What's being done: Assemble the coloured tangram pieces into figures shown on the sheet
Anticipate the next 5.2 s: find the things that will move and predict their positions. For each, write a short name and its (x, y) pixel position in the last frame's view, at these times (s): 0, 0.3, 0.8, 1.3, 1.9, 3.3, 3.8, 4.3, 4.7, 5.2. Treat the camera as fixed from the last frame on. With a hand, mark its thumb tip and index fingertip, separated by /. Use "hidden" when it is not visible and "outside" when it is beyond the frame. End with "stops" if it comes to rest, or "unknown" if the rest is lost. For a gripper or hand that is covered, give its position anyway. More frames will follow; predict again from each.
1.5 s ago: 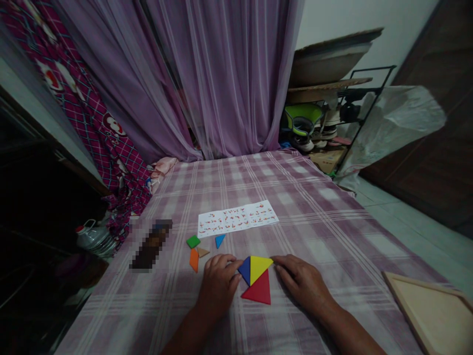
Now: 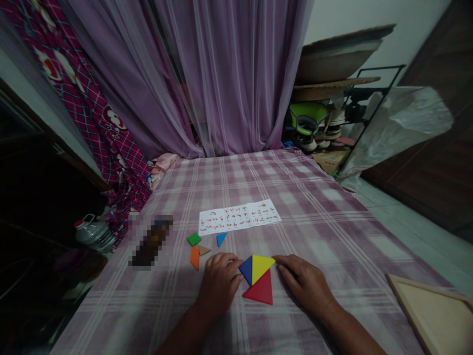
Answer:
dark blue triangle tangram piece: (248, 268) (247, 268) (243, 259) (237, 248) (234, 241) stops
yellow triangle tangram piece: (260, 265) (260, 265) (260, 265) (254, 262) (254, 259) (254, 254) (248, 258) (257, 269) stops
left hand: (239, 277)/(245, 265) (238, 275)/(245, 262) (234, 265)/(240, 252) (245, 275)/(246, 267) (241, 264)/(245, 251) (242, 264)/(247, 243) (243, 245)/(247, 246) (254, 255)/(257, 250) (250, 262)/(255, 249) (248, 287)/(255, 280)
right hand: (282, 267)/(272, 261) (283, 266)/(273, 259) (274, 263)/(269, 258) (267, 251)/(263, 250) (263, 247)/(259, 245) (264, 254)/(257, 252) (266, 254)/(259, 254) (269, 254)/(262, 254) (269, 260)/(262, 261) (279, 282)/(266, 269)

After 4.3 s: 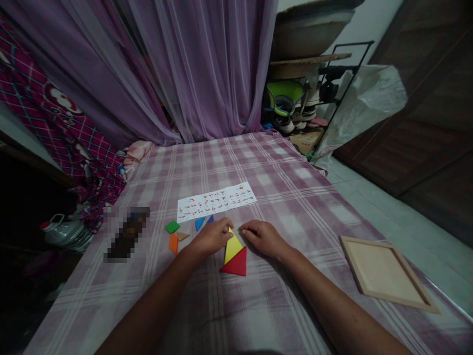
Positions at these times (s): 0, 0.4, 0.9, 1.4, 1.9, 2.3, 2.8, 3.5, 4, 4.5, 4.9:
dark blue triangle tangram piece: (211, 220) (211, 220) (211, 220) (211, 220) (211, 220) (211, 220) (211, 220) (211, 220) (211, 220) (213, 224) (222, 236)
left hand: (229, 235)/(233, 230) (226, 241)/(231, 229) (223, 262)/(230, 256) (224, 261)/(231, 251) (226, 260)/(232, 252) (225, 263)/(231, 251) (225, 263)/(231, 251) (224, 264)/(232, 254) (215, 242)/(217, 233) (216, 231)/(211, 222) (218, 244)/(220, 231)
right hand: (243, 231)/(237, 232) (243, 236)/(237, 239) (250, 254)/(240, 245) (251, 255)/(241, 244) (250, 254)/(241, 244) (249, 254)/(241, 244) (249, 253)/(240, 244) (251, 253)/(242, 252) (250, 249)/(241, 245) (250, 244)/(242, 243) (251, 244)/(243, 243)

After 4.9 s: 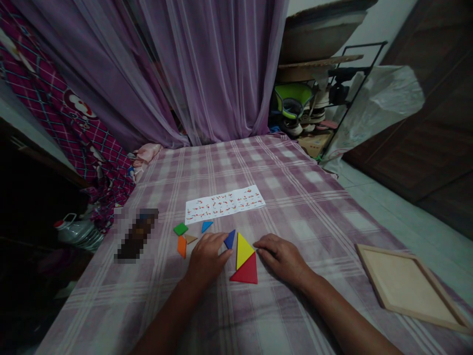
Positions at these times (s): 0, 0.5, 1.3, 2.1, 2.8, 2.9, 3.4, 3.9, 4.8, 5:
orange parallelogram tangram piece: (182, 247) (182, 247) (182, 247) (182, 247) (182, 247) (182, 247) (180, 247) (204, 246) (224, 233) (225, 233)
left hand: (227, 248)/(229, 234) (227, 251)/(232, 240) (226, 253)/(232, 239) (202, 243)/(209, 239) (188, 232)/(190, 226) (176, 233)/(179, 228) (182, 250)/(179, 240) (202, 252)/(205, 241) (218, 241)/(221, 233) (219, 241)/(222, 234)

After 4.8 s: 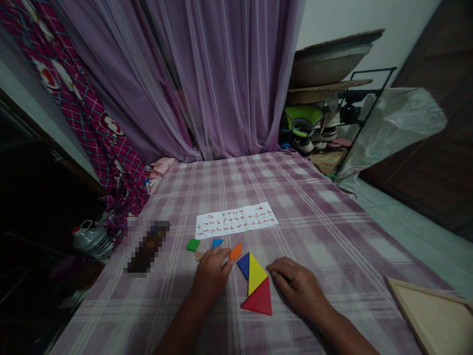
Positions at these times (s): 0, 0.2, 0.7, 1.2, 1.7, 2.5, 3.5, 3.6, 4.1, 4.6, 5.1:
left hand: (229, 261)/(232, 252) (230, 260)/(233, 253) (231, 259)/(235, 253) (230, 264)/(236, 254) (231, 263)/(236, 253) (234, 258)/(239, 252) (224, 251)/(229, 246) (223, 252)/(225, 249) (229, 261)/(233, 250) (229, 265)/(237, 256) (225, 264)/(234, 255)

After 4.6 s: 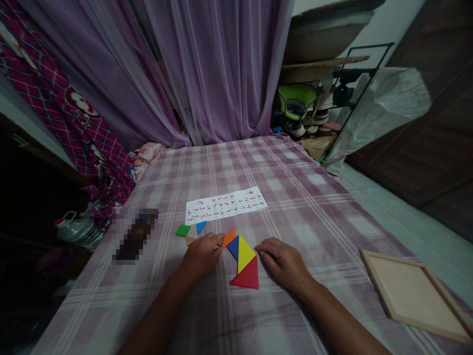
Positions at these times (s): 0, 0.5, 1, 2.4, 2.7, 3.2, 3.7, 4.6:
orange parallelogram tangram piece: (228, 238) (226, 239) (225, 241) (226, 231) (221, 228) (226, 239) stops
left hand: (218, 248)/(226, 239) (215, 247)/(223, 239) (215, 242)/(222, 237) (218, 234)/(221, 233) (213, 229)/(215, 230) (218, 239)/(219, 242) (218, 244)/(223, 238) (209, 250)/(213, 248)

